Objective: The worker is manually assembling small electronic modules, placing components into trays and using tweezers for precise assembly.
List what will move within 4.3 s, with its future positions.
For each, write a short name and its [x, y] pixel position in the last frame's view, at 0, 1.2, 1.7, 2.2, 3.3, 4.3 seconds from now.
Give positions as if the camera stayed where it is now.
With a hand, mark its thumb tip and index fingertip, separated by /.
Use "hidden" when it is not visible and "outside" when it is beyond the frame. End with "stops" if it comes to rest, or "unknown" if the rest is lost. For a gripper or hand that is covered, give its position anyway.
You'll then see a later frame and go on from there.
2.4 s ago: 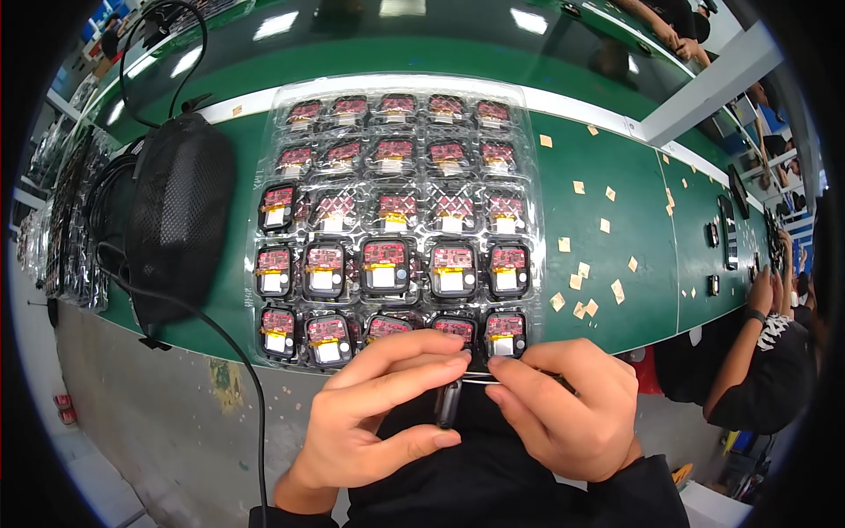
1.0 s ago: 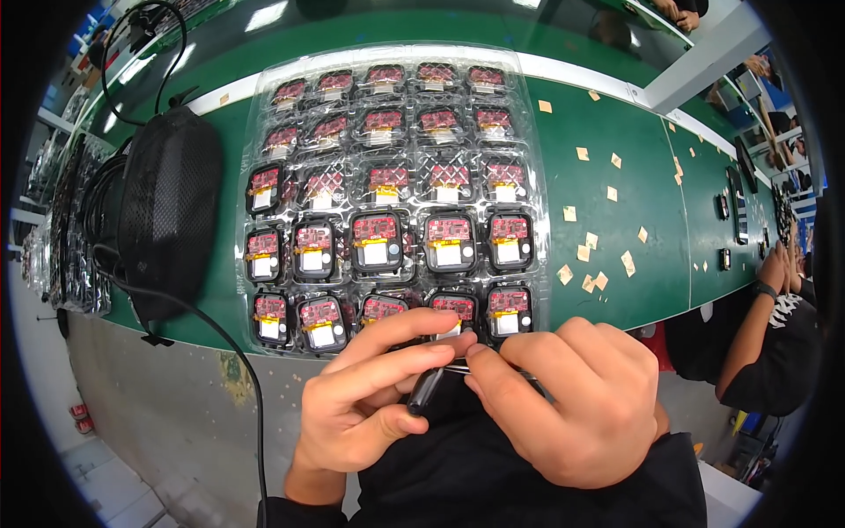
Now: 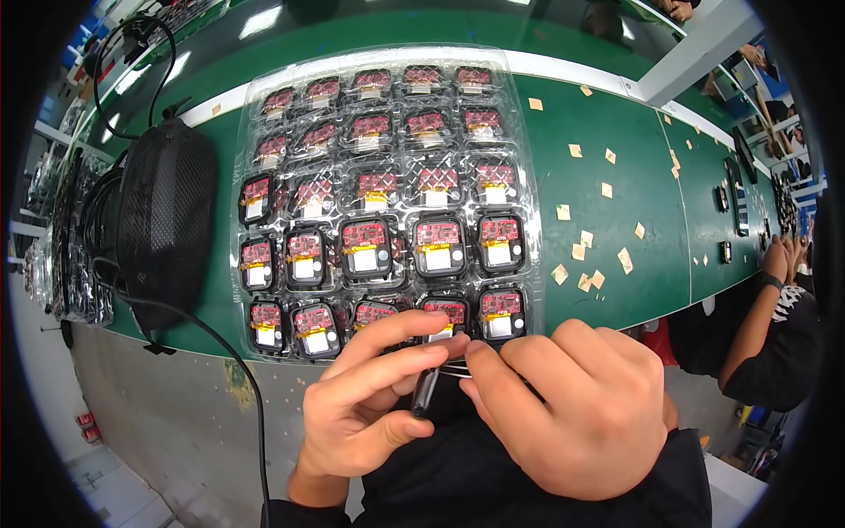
metal tweezers: [461, 372] [454, 358] [465, 361] [459, 362] [468, 355] [469, 352]
left hand: [435, 435]/[439, 343] [415, 423]/[412, 331] [411, 435]/[393, 335] [431, 439]/[404, 341] [437, 429]/[410, 338] [449, 420]/[417, 335]
right hand: [485, 387]/[482, 347] [472, 360]/[477, 350] [474, 369]/[476, 343] [472, 364]/[470, 347] [474, 362]/[479, 346] [476, 359]/[479, 341]

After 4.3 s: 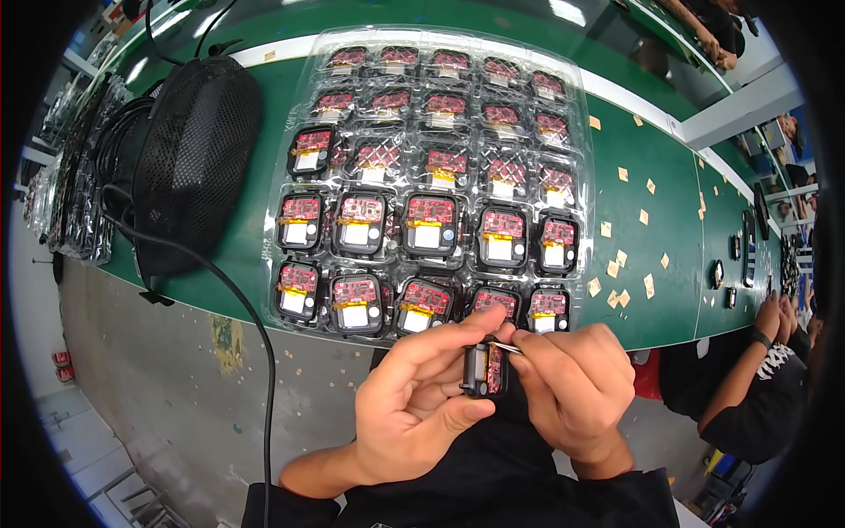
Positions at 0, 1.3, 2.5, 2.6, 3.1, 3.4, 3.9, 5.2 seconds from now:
black module with red circuit board: [485, 370] [473, 375] [478, 374] [478, 374] [481, 375] [483, 384] [304, 148] [335, 89]
metal tweezers: [510, 348] [506, 357] [504, 356] [504, 356] [499, 357] [501, 360] [608, 331] [536, 349]
left hand: [492, 414]/[470, 323] [474, 413]/[463, 314] [478, 409]/[468, 319] [477, 409]/[466, 319] [487, 411]/[470, 320] [482, 421]/[476, 335] [324, 175]/[292, 127] [381, 166]/[332, 106]
right hand: [513, 357]/[524, 339] [510, 367]/[523, 342] [510, 363]/[521, 345] [510, 362]/[521, 344] [506, 363]/[519, 347] [506, 368]/[520, 345] [591, 334]/[610, 315] [535, 360]/[546, 340]

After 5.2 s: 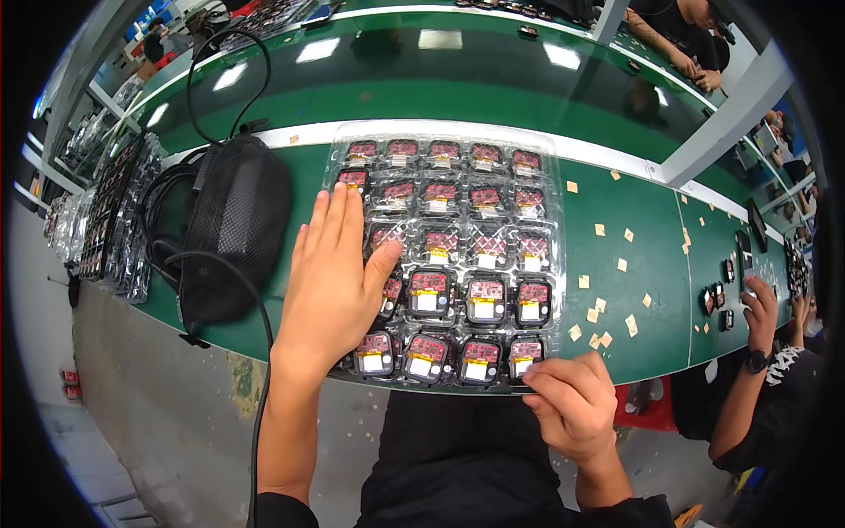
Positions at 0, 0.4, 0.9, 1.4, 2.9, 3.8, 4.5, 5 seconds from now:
black module with red circuit board: [708, 301] [708, 301] [708, 301] [702, 306] [466, 386] [473, 393] stops
metal tweezers: [523, 387] [527, 393] hidden hidden [514, 385] [510, 380] [509, 386] [503, 380]
right hand: [524, 396]/[530, 378] [529, 402]/[533, 383] [682, 314]/[692, 307] [698, 308]/[706, 314] [504, 400]/[517, 366] [516, 389]/[521, 369] [516, 392]/[522, 375] [512, 387]/[514, 370]

